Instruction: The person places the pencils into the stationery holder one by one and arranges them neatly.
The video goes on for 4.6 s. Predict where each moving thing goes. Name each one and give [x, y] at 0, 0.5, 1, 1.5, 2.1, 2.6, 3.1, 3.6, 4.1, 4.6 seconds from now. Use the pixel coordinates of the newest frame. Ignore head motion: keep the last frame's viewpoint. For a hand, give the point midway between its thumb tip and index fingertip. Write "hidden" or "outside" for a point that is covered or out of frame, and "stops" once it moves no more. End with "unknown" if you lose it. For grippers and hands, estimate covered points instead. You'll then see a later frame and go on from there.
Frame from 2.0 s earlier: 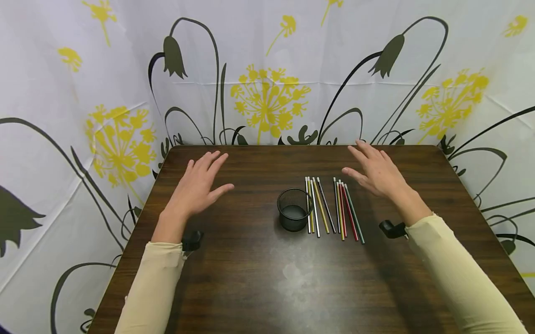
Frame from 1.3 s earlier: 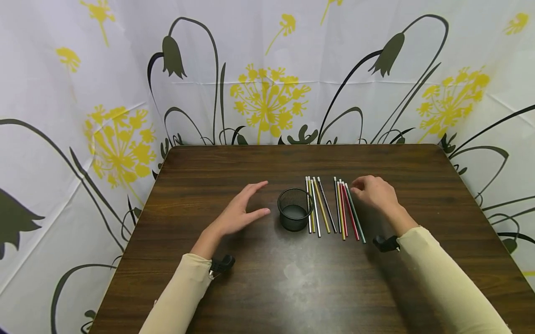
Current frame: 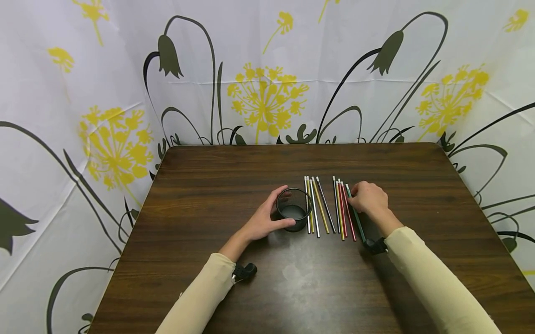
teal pencil: [355, 213] [359, 206] [352, 177] [319, 184] [300, 197] [298, 201] [297, 203] [295, 200] [294, 197] [294, 195]
right hand: [339, 196] [346, 187] [342, 160] [312, 166] [293, 186] [289, 194] [288, 194] [285, 191] [284, 186] [283, 182]

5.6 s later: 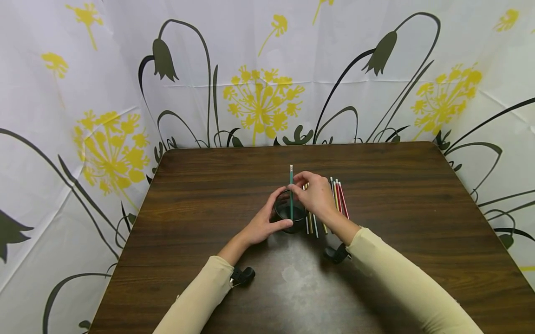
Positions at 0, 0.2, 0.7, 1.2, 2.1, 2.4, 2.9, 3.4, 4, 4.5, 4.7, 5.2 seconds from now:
red pencil: [346, 212] [346, 212] [346, 212] [346, 212] [348, 214] [348, 214] [350, 204] [332, 176] [303, 192] [299, 200] stops
right hand: [280, 183] [282, 181] [319, 176] [333, 193] [334, 197] [334, 197] [337, 183] [324, 156] [294, 178] [289, 191] stops

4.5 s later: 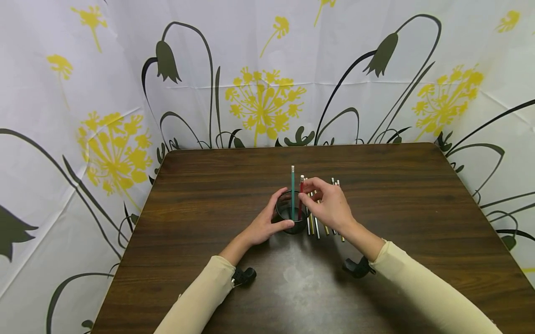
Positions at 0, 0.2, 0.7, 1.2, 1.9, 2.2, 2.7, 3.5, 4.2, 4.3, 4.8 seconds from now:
right hand: [290, 192] [289, 193] [288, 190] [287, 187] [286, 183] [286, 183] [288, 182] [330, 191] [331, 195] stops

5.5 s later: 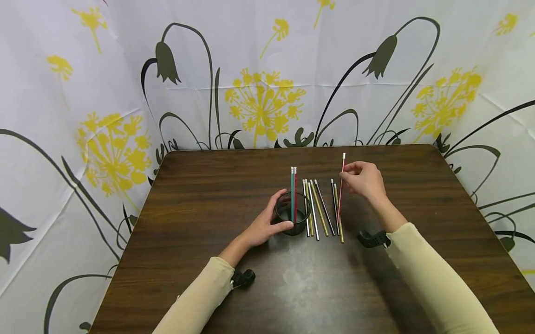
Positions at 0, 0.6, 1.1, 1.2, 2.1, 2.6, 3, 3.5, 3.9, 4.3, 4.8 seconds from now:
red pencil: [340, 187] [308, 183] [294, 200] [293, 201] [294, 202] [293, 199] stops
right hand: [330, 173] [300, 169] [283, 193] [282, 195] [282, 195] [281, 190] [280, 188] [280, 187] [280, 188] [282, 188] [325, 183]

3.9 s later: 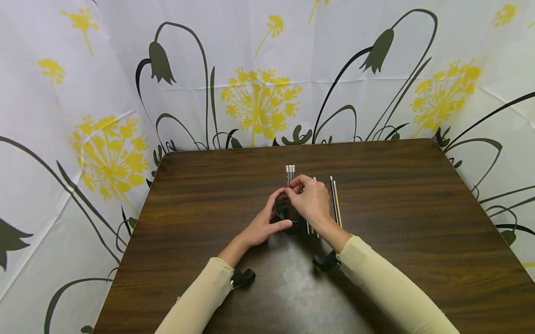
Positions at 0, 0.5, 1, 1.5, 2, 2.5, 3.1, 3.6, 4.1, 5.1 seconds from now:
yellow pencil: [339, 210] [339, 210] [339, 210] [339, 210] [343, 215] [345, 214] [335, 175] [308, 187] [301, 200] [298, 199]
right hand: [278, 187] [280, 188] [323, 181] [326, 195] [330, 199] [331, 197] [327, 161] [300, 175] [292, 192] [289, 191]

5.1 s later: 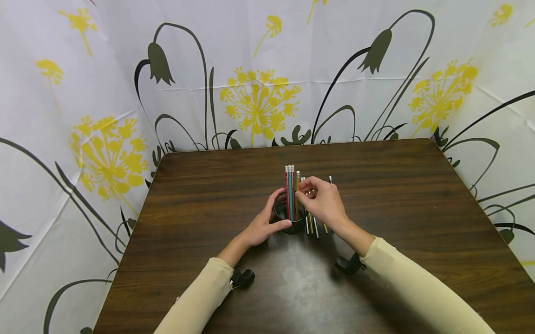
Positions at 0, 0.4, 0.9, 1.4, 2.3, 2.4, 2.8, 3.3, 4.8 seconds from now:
black pencil: [334, 206] [334, 206] [334, 206] [334, 206] [334, 206] [334, 206] [334, 206] [336, 205] [325, 173]
right hand: [288, 191] [286, 188] [287, 186] [286, 185] [299, 176] [306, 174] [320, 188] [321, 192] [317, 158]

